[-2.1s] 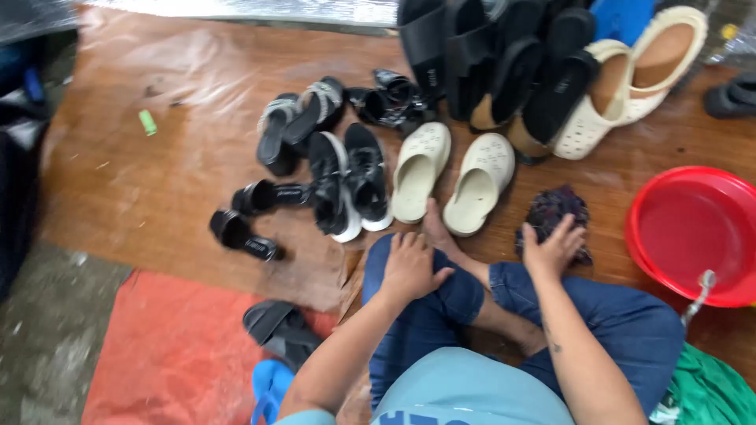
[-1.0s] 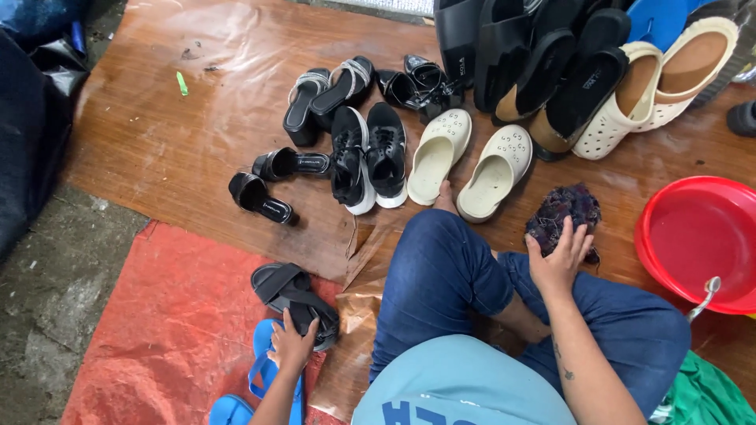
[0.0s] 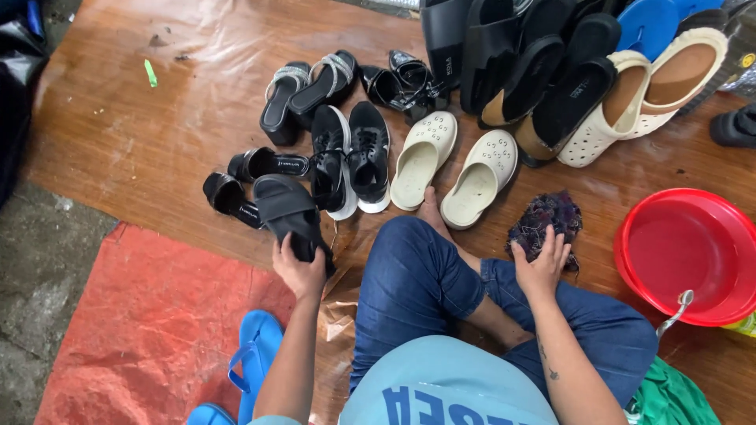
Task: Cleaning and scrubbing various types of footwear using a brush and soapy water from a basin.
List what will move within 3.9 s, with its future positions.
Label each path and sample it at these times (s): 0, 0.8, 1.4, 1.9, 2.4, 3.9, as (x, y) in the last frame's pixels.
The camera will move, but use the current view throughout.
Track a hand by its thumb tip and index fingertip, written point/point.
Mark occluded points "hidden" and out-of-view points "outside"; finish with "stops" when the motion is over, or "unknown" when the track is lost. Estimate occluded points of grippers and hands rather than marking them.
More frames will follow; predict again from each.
black strapped platform sandal: (292, 220) (314, 240) (315, 244) (316, 244) (317, 241) (320, 238)
left hand: (317, 251)/(288, 232) (343, 259)/(321, 250) (285, 221)/(295, 234) (306, 224)/(303, 229) (344, 251)/(341, 261) (348, 278)/(323, 253)
right hand: (514, 246)/(551, 227) (494, 248)/(511, 236) (494, 256)/(505, 241) (495, 255)/(504, 241) (512, 245)/(537, 231) (631, 322)/(647, 329)

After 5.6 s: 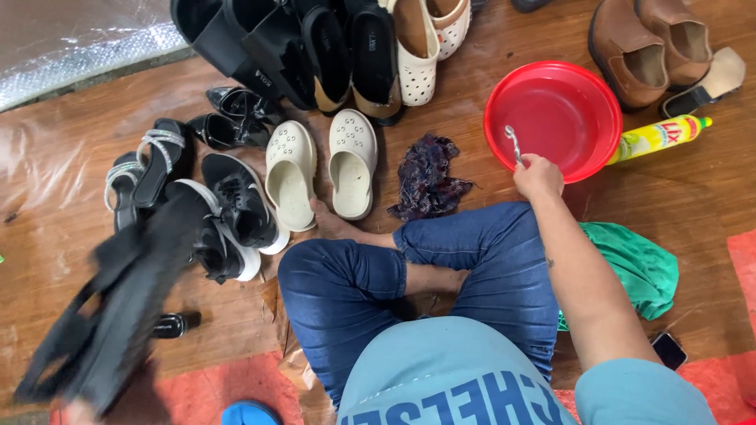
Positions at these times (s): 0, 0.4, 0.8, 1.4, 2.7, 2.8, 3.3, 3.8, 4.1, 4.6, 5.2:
black strapped platform sandal: (118, 301) (353, 186) (369, 198) (379, 186) (352, 206) (353, 206) (355, 208) (352, 205) stops
white and grey toothbrush: (516, 148) (517, 142) (515, 143) (515, 153) (380, 209) (413, 197) (385, 210) (401, 192) (376, 208) (401, 192) (362, 221)
left hand: (185, 363)/(117, 370) (332, 204)/(309, 197) (364, 214)/(333, 205) (376, 194)/(355, 179) (357, 224)/(324, 211) (357, 223)/(324, 211) (360, 228)/(328, 212) (357, 225)/(324, 208) stops
right hand: (520, 166)/(522, 159) (520, 163)/(524, 154) (516, 163)/(517, 150) (517, 164)/(516, 154) (407, 235)/(392, 214) (420, 224)/(409, 205) (409, 242)/(393, 219) (414, 226)/(402, 208) (401, 235)/(387, 217) (412, 228)/(398, 209) (397, 248)/(382, 234)

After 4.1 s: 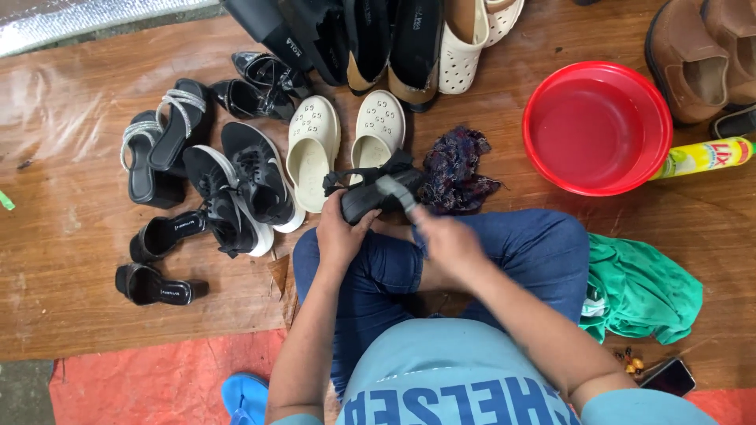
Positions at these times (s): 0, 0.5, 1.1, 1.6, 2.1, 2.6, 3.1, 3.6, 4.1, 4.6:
white and grey toothbrush: (403, 198) (431, 185) (386, 211) (436, 183) (419, 173) (390, 209) (416, 194) (429, 195) (404, 200) (432, 202)
left hand: (377, 210)/(346, 189) (377, 214)/(349, 190) (377, 212)/(348, 189) (376, 206)/(344, 185) (362, 189)/(345, 176) (377, 215)/(350, 182) (376, 220)/(361, 184) (372, 216)/(357, 181) (381, 212)/(347, 178) (378, 202)/(344, 183)
right hand: (425, 229)/(413, 209) (437, 224)/(425, 202) (420, 242)/(404, 226) (443, 215)/(435, 197) (427, 214)/(421, 192) (423, 232)/(413, 213) (437, 223)/(429, 208) (442, 227)/(436, 213) (428, 224)/(424, 211) (450, 223)/(447, 213)

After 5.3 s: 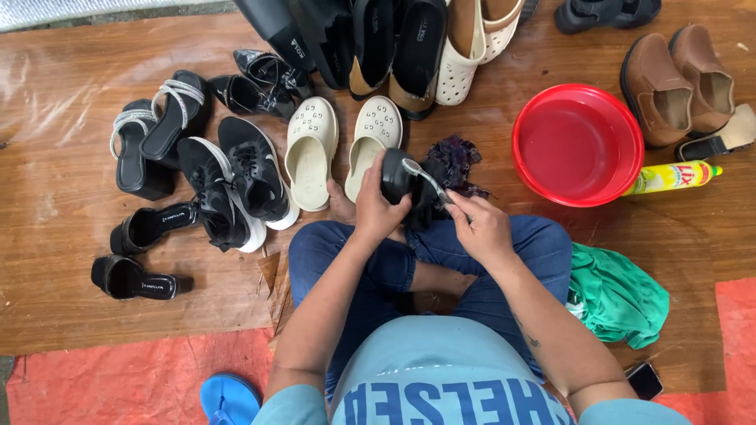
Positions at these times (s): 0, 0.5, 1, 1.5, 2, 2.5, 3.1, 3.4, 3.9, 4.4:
black strapped platform sandal: (404, 181) (383, 182) (383, 187) (387, 192) (388, 193) (389, 193) (388, 195) (388, 195) (382, 190) (376, 190)
white and grey toothbrush: (430, 182) (425, 185) (407, 195) (391, 205) (406, 188) (410, 178) (409, 181) (410, 181) (408, 190) (397, 193)
left hand: (411, 195)/(382, 148) (383, 202)/(362, 160) (384, 202)/(356, 160) (390, 200)/(365, 163) (391, 198)/(365, 165) (394, 201)/(371, 169) (394, 203)/(372, 171) (394, 202)/(370, 170) (384, 194)/(354, 167) (384, 192)/(350, 168)
right hand: (449, 209)/(446, 195) (447, 212)/(442, 199) (431, 214)/(426, 200) (424, 215)/(413, 205) (427, 210)/(419, 200) (431, 206)/(422, 194) (429, 211)/(422, 198) (433, 209)/(427, 197) (427, 214)/(422, 201) (416, 216)/(412, 203)

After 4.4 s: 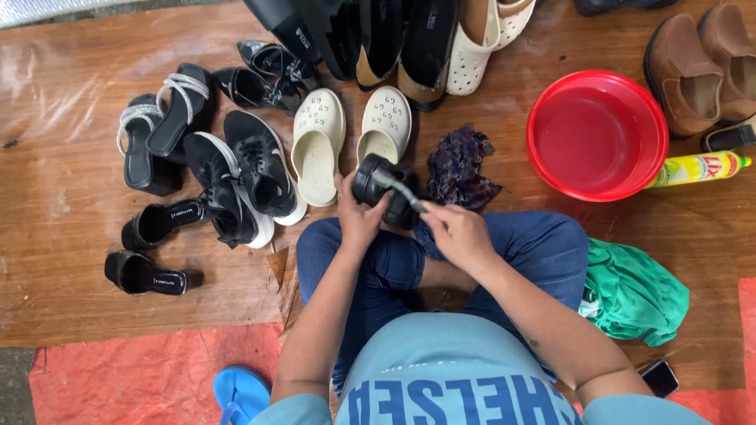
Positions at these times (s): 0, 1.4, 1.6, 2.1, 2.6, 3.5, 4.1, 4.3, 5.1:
black strapped platform sandal: (383, 188) (384, 198) (378, 170) (366, 157) (383, 158) (393, 168) (397, 162) (396, 168) (388, 165)
white and grey toothbrush: (404, 191) (551, 165) (554, 163) (551, 149) (394, 185) (428, 149) (380, 216) (433, 144) (442, 131)
left hand: (390, 190)/(356, 166) (377, 208)/(351, 178) (355, 197)/(340, 184) (355, 202)/(331, 182) (371, 212)/(343, 179) (377, 219)/(356, 183) (379, 218)/(359, 183) (377, 220)/(357, 183) (373, 218)/(348, 185)
right hand: (424, 215)/(419, 202) (557, 181)/(558, 178) (562, 178)/(563, 175) (557, 176)/(556, 172) (425, 207)/(421, 203) (442, 186)/(432, 175) (414, 223)/(399, 210) (443, 185)/(435, 176) (460, 170)/(453, 153)

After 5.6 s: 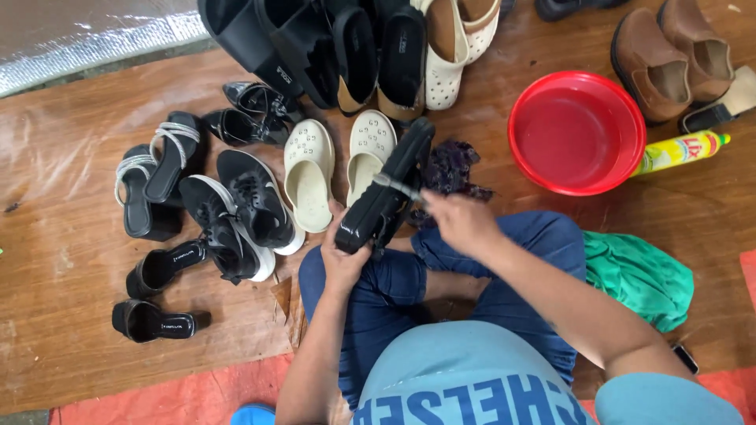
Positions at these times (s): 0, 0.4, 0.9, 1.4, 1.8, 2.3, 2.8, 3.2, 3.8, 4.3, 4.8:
black strapped platform sandal: (385, 187) (382, 186) (379, 185) (381, 185) (403, 188) (408, 194) (397, 187) (416, 188) (413, 187) (399, 192) (398, 202)
white and grey toothbrush: (403, 188) (430, 152) (408, 180) (449, 140) (475, 115) (411, 168) (439, 139) (422, 197) (416, 198) (428, 179) (384, 220)
left hand: (373, 241)/(346, 209) (371, 238)/(342, 207) (369, 236)/(340, 206) (370, 236)/(341, 206) (370, 241)/(342, 199) (394, 226)/(368, 186) (398, 201)/(372, 182) (411, 200)/(392, 187) (410, 196)/(389, 187) (391, 202)/(365, 191) (383, 211)/(362, 197)
right hand: (439, 195)/(428, 183) (449, 185)/(444, 171) (439, 192)/(432, 183) (455, 169)/(456, 161) (458, 150)/(462, 147) (414, 193)/(418, 170) (423, 184)/(418, 169) (451, 217)/(443, 201) (448, 217)/(438, 204) (444, 212)/(438, 196) (422, 237)/(408, 222)

